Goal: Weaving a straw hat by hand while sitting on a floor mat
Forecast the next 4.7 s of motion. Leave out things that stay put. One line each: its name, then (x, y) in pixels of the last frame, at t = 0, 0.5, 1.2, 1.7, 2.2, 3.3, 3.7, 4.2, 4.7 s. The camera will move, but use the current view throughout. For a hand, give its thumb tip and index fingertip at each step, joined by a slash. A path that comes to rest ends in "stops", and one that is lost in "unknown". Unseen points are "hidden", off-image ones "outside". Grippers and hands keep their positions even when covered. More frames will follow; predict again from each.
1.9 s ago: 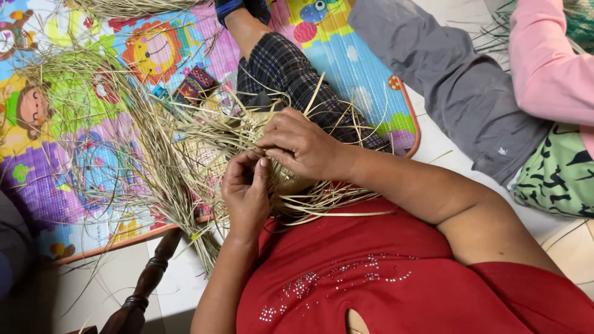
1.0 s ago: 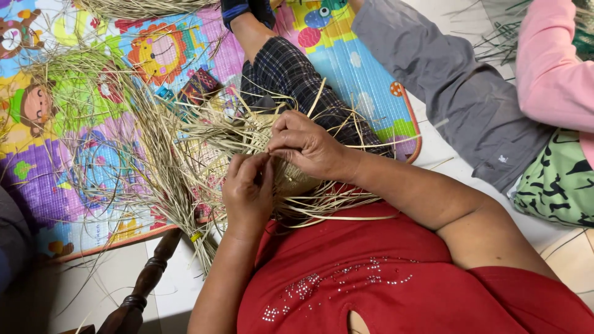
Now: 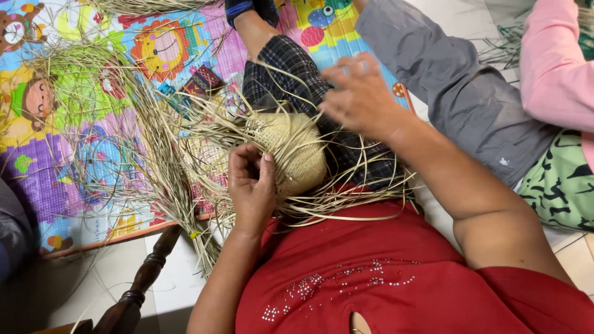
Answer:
left hand: (268, 157)/(258, 149) (267, 158)/(267, 155) (271, 155)/(270, 152) (262, 151)/(263, 156) (265, 152)/(255, 145) (269, 150)/(267, 151) (264, 148)/(269, 151) (271, 148)/(268, 148) (262, 148)/(265, 148)
right hand: (322, 104)/(338, 108) (267, 153)/(257, 143) (272, 147)/(265, 149) (274, 139)/(282, 138) (314, 84)/(314, 88) (293, 146)/(278, 145) (276, 144)/(267, 136) (273, 139)/(271, 144) (276, 149)/(269, 152)

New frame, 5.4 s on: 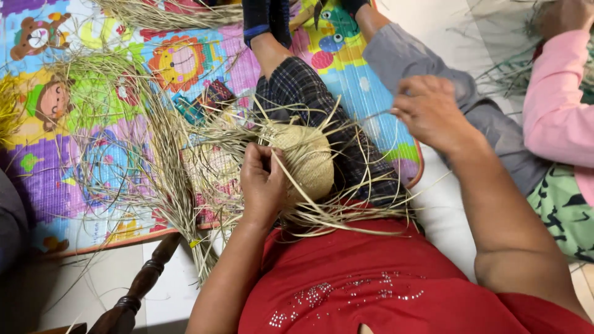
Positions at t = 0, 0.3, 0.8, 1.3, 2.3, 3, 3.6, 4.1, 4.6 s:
left hand: (275, 151)/(275, 157) (278, 151)/(274, 158) (284, 152)/(280, 159) (305, 195)/(297, 199) (286, 193)/(270, 186) (295, 190)/(280, 184) (293, 188)/(289, 187) (296, 177)/(294, 174) (302, 171)/(296, 170)
right hand: (393, 113)/(396, 113) (365, 123)/(348, 98) (313, 126)/(311, 122) (320, 161)/(321, 126) (301, 184)/(295, 177) (303, 178)/(297, 175) (291, 188)/(288, 182) (301, 187)/(289, 175) (307, 189)/(301, 180)

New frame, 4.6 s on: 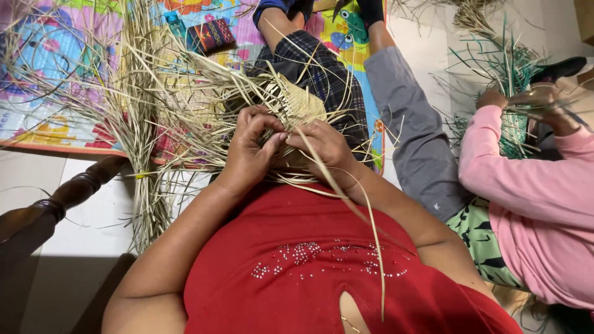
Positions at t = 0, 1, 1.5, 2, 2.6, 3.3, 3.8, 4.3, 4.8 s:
partly woven natural straw hat: (285, 121) (276, 120) (276, 117) (275, 114) (277, 115) (277, 116) (277, 116) stops
left hand: (285, 135)/(281, 130) (280, 121)/(278, 119) (279, 121)/(272, 107) (281, 126)/(280, 117) (281, 127)/(281, 125) (281, 124)/(279, 123) (282, 125)/(285, 123) (285, 120)/(284, 119) (288, 119)/(288, 116)
right hand: (291, 150)/(287, 140) (294, 121)/(297, 120) (285, 118)/(278, 111) (284, 120)/(281, 110) (284, 125)/(282, 117) (290, 123)/(287, 118) (284, 126)/(286, 123) (293, 124)/(296, 124) (297, 125)/(297, 122)

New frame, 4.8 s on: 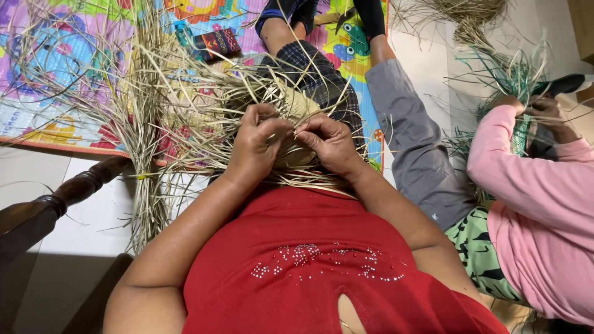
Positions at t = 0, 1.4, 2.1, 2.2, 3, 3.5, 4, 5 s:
left hand: (290, 131)/(290, 127) (283, 126)/(277, 112) (287, 132)/(288, 125) (287, 129)/(285, 129) (287, 128)/(287, 125) (291, 130)/(294, 125) (287, 134)/(291, 127) (281, 120)/(277, 121)
right hand: (299, 136)/(299, 133) (405, 106)/(421, 84) (290, 130)/(288, 121) (290, 135)/(289, 129) (298, 140)/(301, 141) (300, 142)/(305, 139) (298, 143)/(292, 138) (398, 121)/(401, 111)

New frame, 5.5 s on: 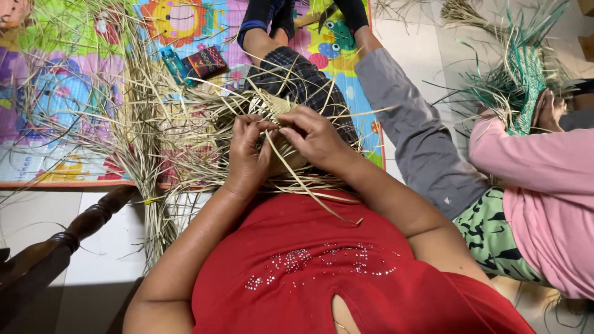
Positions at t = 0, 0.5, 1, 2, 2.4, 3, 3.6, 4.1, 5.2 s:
right hand: (282, 131)/(274, 117) (295, 130)/(297, 128) (295, 154)/(298, 147) (297, 149)/(297, 141) (288, 168)/(285, 162) (292, 131)/(302, 136) (287, 121)/(290, 120) (286, 134)/(288, 130) (297, 129)/(306, 129)

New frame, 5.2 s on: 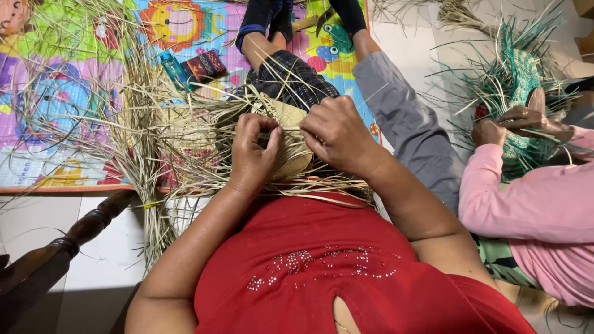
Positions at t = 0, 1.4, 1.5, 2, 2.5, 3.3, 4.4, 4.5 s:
left hand: (279, 129)/(276, 127) (273, 134)/(275, 127) (276, 134)/(272, 132) (276, 126)/(277, 128) (266, 122)/(264, 132) (272, 128)/(270, 127) (278, 129)/(276, 128) (277, 128)/(275, 128)
right hand: (297, 129)/(307, 130) (287, 129)/(279, 117) (288, 127)/(280, 127) (282, 121)/(291, 127) (358, 105)/(356, 110) (285, 127)/(281, 118) (284, 125)/(282, 123) (283, 128)/(283, 125)

